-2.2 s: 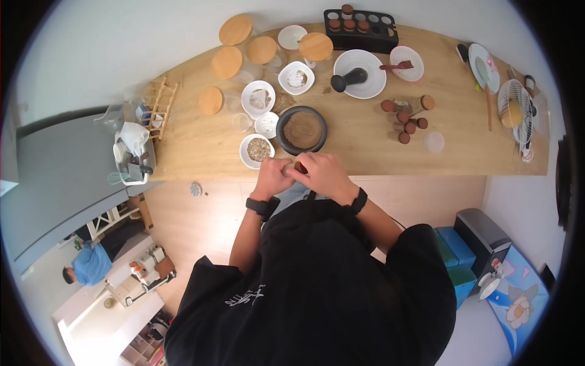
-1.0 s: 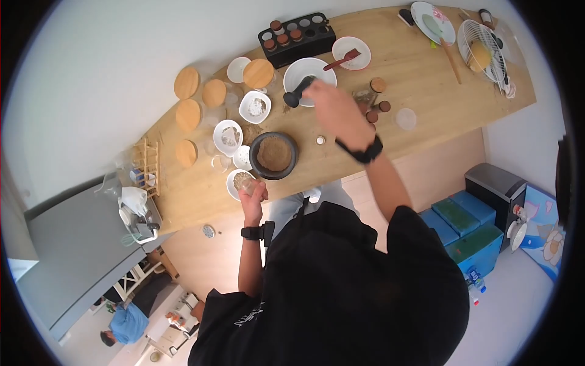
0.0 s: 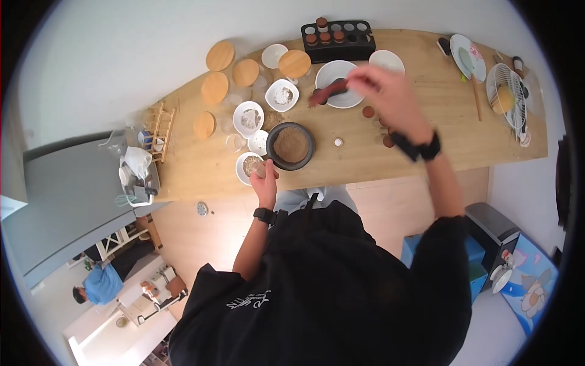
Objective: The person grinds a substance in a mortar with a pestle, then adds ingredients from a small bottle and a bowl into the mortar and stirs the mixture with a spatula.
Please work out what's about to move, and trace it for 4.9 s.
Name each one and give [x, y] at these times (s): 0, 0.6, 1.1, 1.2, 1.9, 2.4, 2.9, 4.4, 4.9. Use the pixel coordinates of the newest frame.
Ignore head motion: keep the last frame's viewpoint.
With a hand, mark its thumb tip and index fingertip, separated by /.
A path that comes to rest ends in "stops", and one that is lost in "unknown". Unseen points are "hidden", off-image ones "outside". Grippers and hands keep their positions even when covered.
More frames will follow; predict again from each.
small clear glass bottle: [260, 169] [260, 161] [255, 154] [255, 153] [256, 157] [256, 155] [256, 154] [261, 156] [251, 160]
red spatula: [330, 91] [293, 156] [290, 149] [292, 157] [300, 153] [289, 152] [297, 159] [301, 163] [305, 153]
left hand: [270, 160]/[273, 167] [268, 154]/[265, 151] [269, 154]/[267, 152] [269, 153]/[267, 152] [269, 153]/[267, 151] [269, 154]/[267, 151] [269, 154]/[267, 151] [271, 156]/[270, 153] [255, 165]/[255, 155]
right hand: [352, 83]/[351, 77] [295, 164]/[293, 157] [309, 163]/[297, 152] [307, 169]/[295, 160] [315, 163]/[302, 157] [306, 166]/[295, 158] [305, 169]/[296, 163] [305, 168]/[303, 160] [317, 151]/[309, 148]

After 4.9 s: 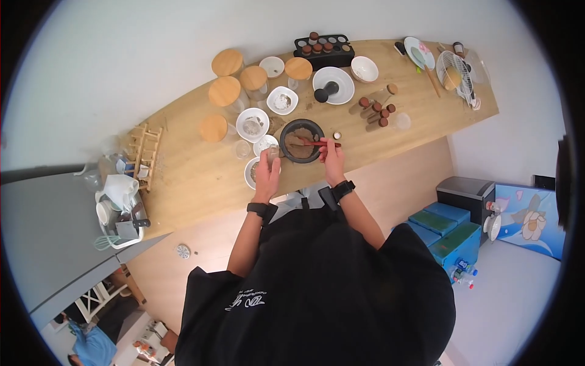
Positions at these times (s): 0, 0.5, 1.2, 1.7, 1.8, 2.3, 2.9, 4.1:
small clear glass bottle: [272, 156] [280, 150] [292, 145] [295, 140] [293, 140] [293, 139] [285, 136] [268, 149]
red spatula: [318, 144] [328, 138] [329, 126] [328, 118] [328, 117] [326, 116] [313, 143] [315, 151]
left hand: [279, 158]/[274, 150] [284, 154]/[280, 141] [294, 150]/[290, 139] [299, 146]/[294, 134] [298, 146]/[292, 134] [298, 144]/[292, 132] [297, 139]/[290, 129] [279, 150]/[270, 141]
right hand: [331, 139]/[321, 139] [346, 130]/[333, 133] [342, 115]/[332, 122] [338, 104]/[331, 112] [338, 104]/[330, 111] [336, 100]/[329, 109] [317, 145]/[316, 139] [327, 149]/[318, 148]

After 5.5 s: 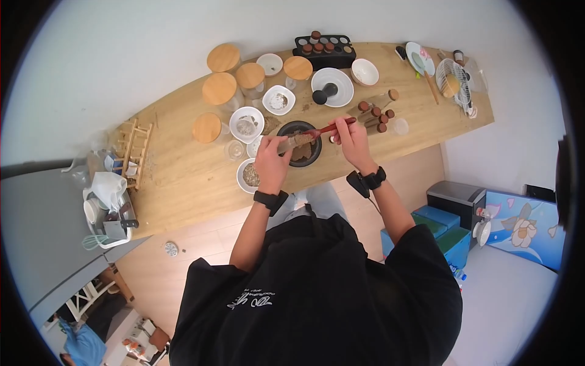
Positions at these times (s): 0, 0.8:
red spatula: [328, 128] [322, 138]
right hand: [340, 119]/[331, 125] [331, 135]/[328, 134]

